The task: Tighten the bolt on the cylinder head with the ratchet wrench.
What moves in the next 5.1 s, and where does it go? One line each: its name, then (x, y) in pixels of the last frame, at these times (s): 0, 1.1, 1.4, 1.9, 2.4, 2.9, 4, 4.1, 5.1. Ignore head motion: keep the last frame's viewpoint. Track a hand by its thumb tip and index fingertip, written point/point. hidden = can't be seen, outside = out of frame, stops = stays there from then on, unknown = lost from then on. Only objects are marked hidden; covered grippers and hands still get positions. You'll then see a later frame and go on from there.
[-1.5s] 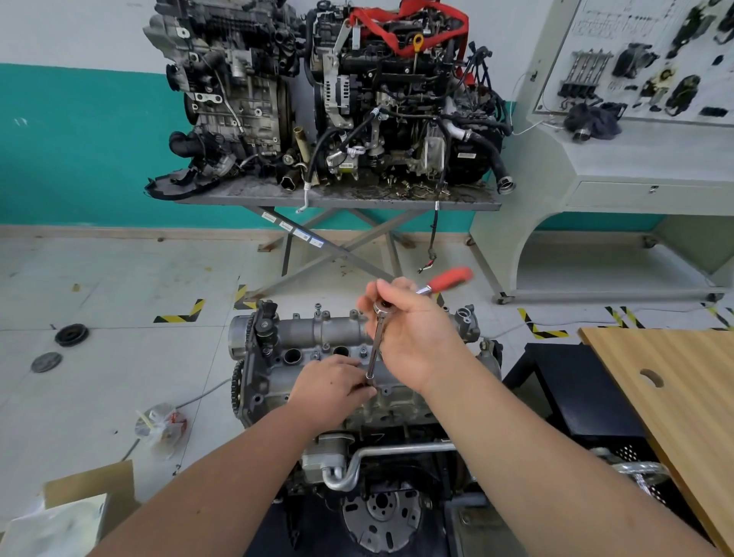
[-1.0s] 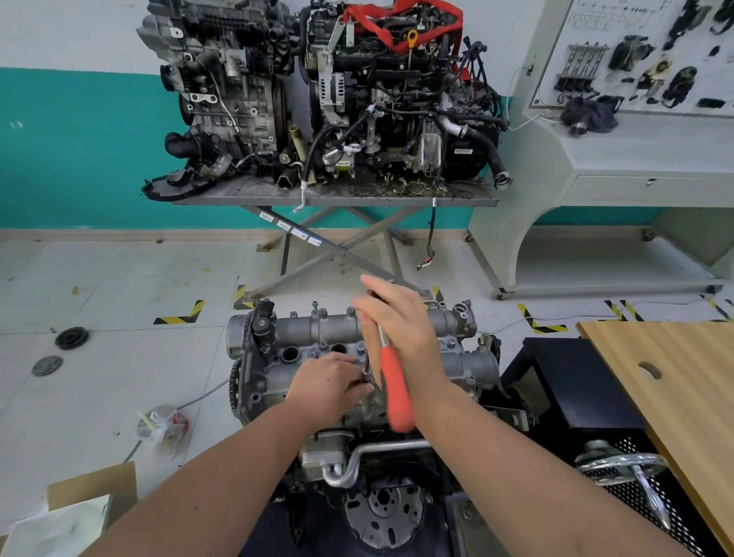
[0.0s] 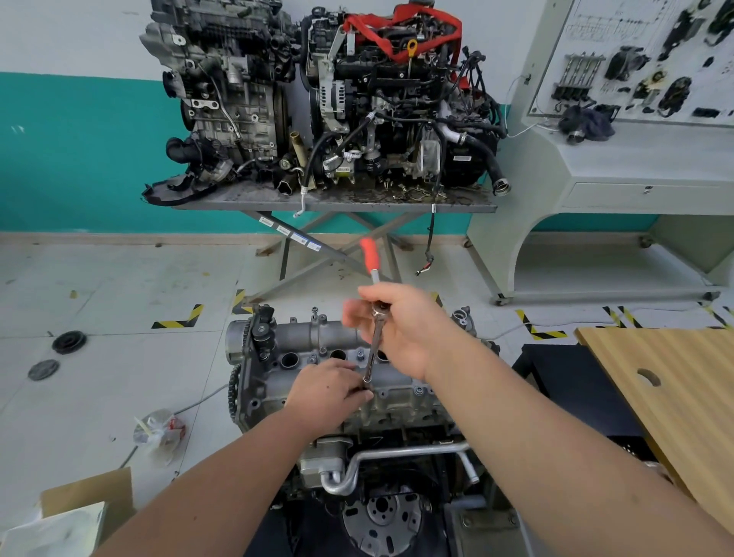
red-handled ratchet wrench with extension: (376, 283) (324, 350) (334, 286) (422, 301) (356, 343) (335, 288) (316, 305) (322, 294) (328, 320)
left hand: (369, 388)/(367, 386) (361, 383)/(361, 373) (369, 389)/(364, 390) (371, 389)/(367, 388) (362, 401)/(351, 391) (371, 393)/(359, 401) (368, 386)/(358, 393) (368, 388)/(358, 396) (369, 386)/(365, 389)
right hand: (356, 295)/(357, 297) (331, 339)/(340, 314) (344, 290)/(362, 312) (370, 288)/(382, 286) (352, 307)/(351, 309) (347, 292)/(358, 310) (326, 302)/(337, 290) (334, 289)/(348, 301) (336, 312)/(342, 287)

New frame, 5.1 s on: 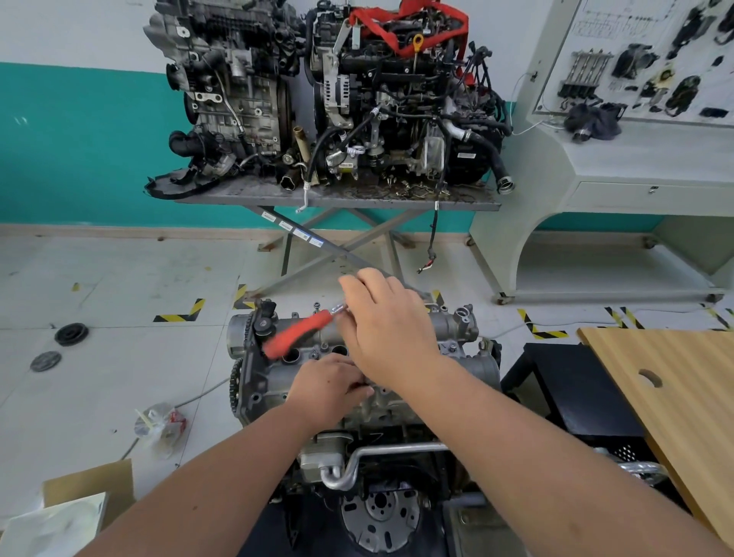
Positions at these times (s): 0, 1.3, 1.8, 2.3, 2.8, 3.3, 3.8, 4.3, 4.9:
red-handled ratchet wrench with extension: (330, 315) (325, 319) (342, 279) (414, 293) (364, 343) (323, 296) (375, 280) (391, 323) (317, 302)
left hand: (370, 382)/(366, 384) (367, 383)/(363, 384) (369, 385)/(362, 386) (370, 386)/(363, 385) (370, 383)/(363, 374) (370, 386)/(362, 388) (370, 387)/(364, 387) (365, 386)/(352, 395) (369, 384)/(361, 387)
right hand: (339, 307)/(345, 282) (335, 315)/(347, 303) (355, 281)/(368, 304) (375, 287)/(386, 290) (361, 322)/(349, 310) (340, 288)/(347, 302) (355, 288)/(365, 290) (351, 306)/(341, 289) (329, 296)/(334, 288)

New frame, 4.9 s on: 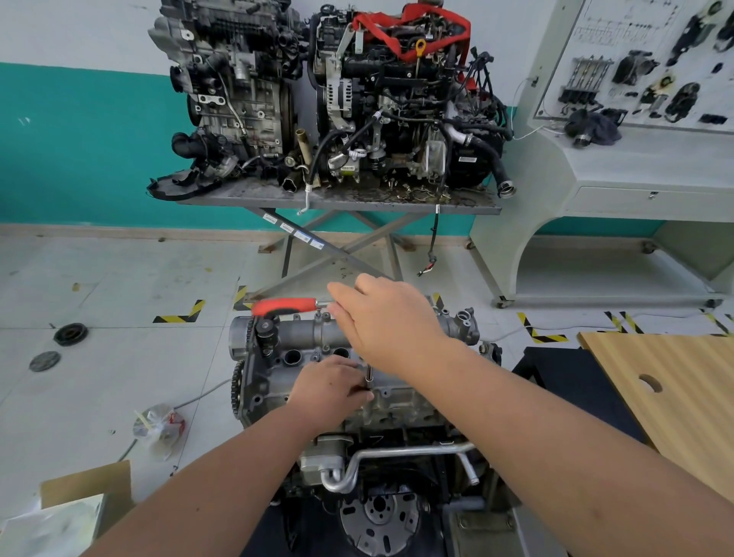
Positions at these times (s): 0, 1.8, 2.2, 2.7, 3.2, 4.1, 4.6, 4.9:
red-handled ratchet wrench with extension: (320, 304) (338, 335) (340, 285) (420, 298) (388, 347) (380, 283) (389, 343) (332, 328)
right hand: (333, 298)/(337, 290) (340, 328)/(347, 292) (357, 294)/(374, 308) (376, 289)/(396, 296) (364, 316)/(352, 304) (362, 294)/(370, 291) (359, 317)/(354, 298) (346, 317)/(352, 309)

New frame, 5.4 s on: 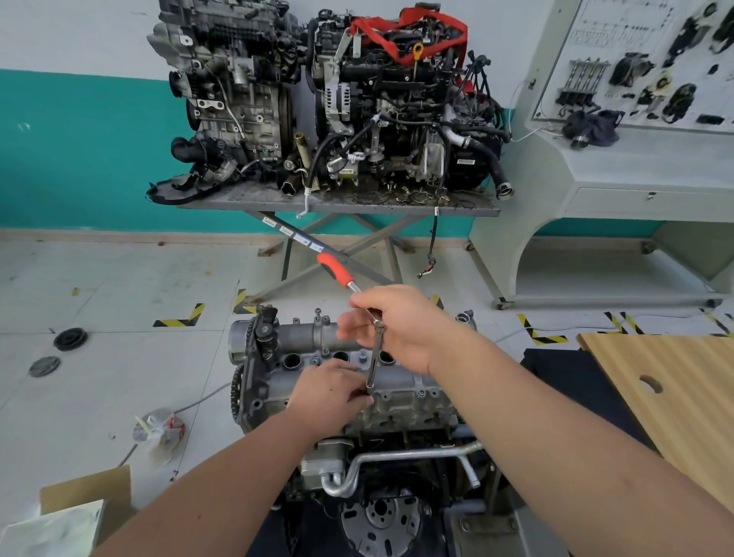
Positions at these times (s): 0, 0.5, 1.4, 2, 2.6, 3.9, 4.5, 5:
red-handled ratchet wrench with extension: (354, 288) (395, 292) (391, 281) (326, 313) (331, 302) (321, 290) (285, 279) (277, 278)
left hand: (369, 395)/(361, 393) (371, 395)/(363, 393) (367, 396)/(345, 405) (373, 394)/(359, 399) (372, 395)/(357, 400) (372, 379)/(352, 398) (326, 368)/(305, 390) (321, 366)/(293, 388)
right hand: (350, 298)/(342, 308) (358, 299)/(369, 302) (372, 287)/(376, 295) (316, 321)/(346, 334) (319, 307)/(333, 313) (309, 300)/(329, 304) (269, 288)/(288, 294) (260, 289)/(280, 294)

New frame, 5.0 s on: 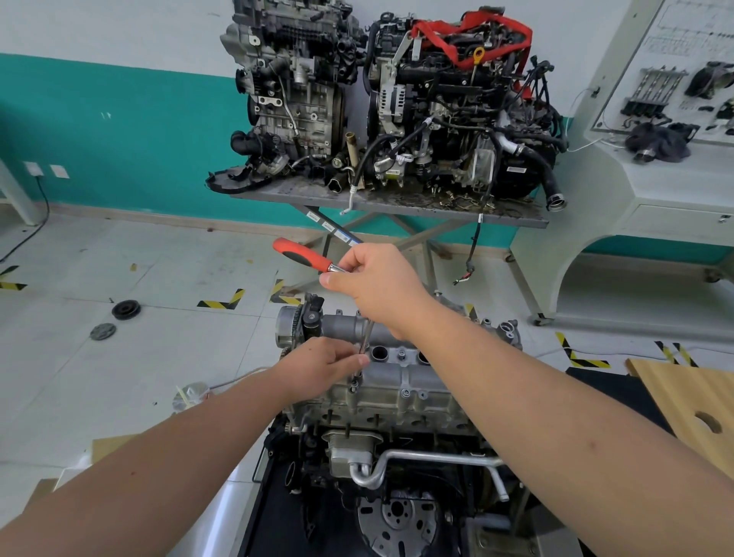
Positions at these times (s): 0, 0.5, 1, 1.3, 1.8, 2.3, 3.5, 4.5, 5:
red-handled ratchet wrench with extension: (334, 268) (331, 272) (332, 269) (326, 273) (335, 261) (393, 287) (340, 272) (337, 311) (308, 287)
left hand: (365, 357)/(337, 374) (365, 358)/(336, 375) (365, 359)/(345, 377) (364, 365)/(351, 379) (362, 366)/(345, 385) (354, 368)/(337, 385) (360, 374)/(338, 385) unknown
right hand: (320, 276)/(337, 282) (319, 279)/(337, 286) (318, 277)/(336, 283) (314, 281)/(330, 287) (332, 272)/(333, 282) (350, 267)/(354, 270) (318, 283)/(320, 281) (332, 297)/(329, 279) (314, 277)/(325, 284)

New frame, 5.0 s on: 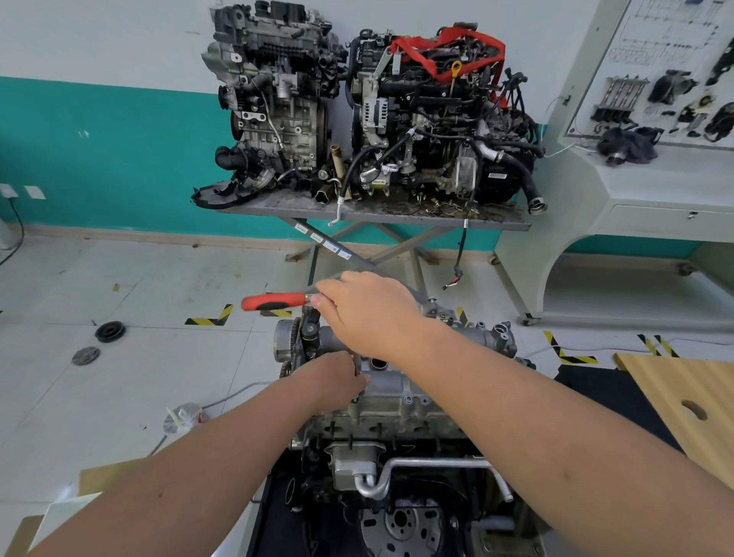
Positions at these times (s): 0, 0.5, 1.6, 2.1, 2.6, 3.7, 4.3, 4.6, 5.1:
red-handled ratchet wrench with extension: (307, 300) (319, 289) (317, 324) (337, 281) (385, 317) (377, 291) (304, 314) (321, 287) (390, 301)
left hand: (364, 373)/(346, 395) (365, 376)/(338, 404) (364, 377)/(358, 374) (364, 380)/(356, 389) (363, 376)/(361, 392) (359, 376)/(347, 397) (360, 376)/(351, 392) (361, 373)/(355, 394) (360, 372)/(347, 391)
right hand: (315, 290)/(325, 297) (319, 301)/(318, 316) (319, 325)/(324, 292) (343, 291)/(339, 303) (353, 292)/(342, 274) (335, 292)/(351, 297) (317, 311)/(322, 282) (331, 284)/(342, 304) (345, 291)/(347, 290)

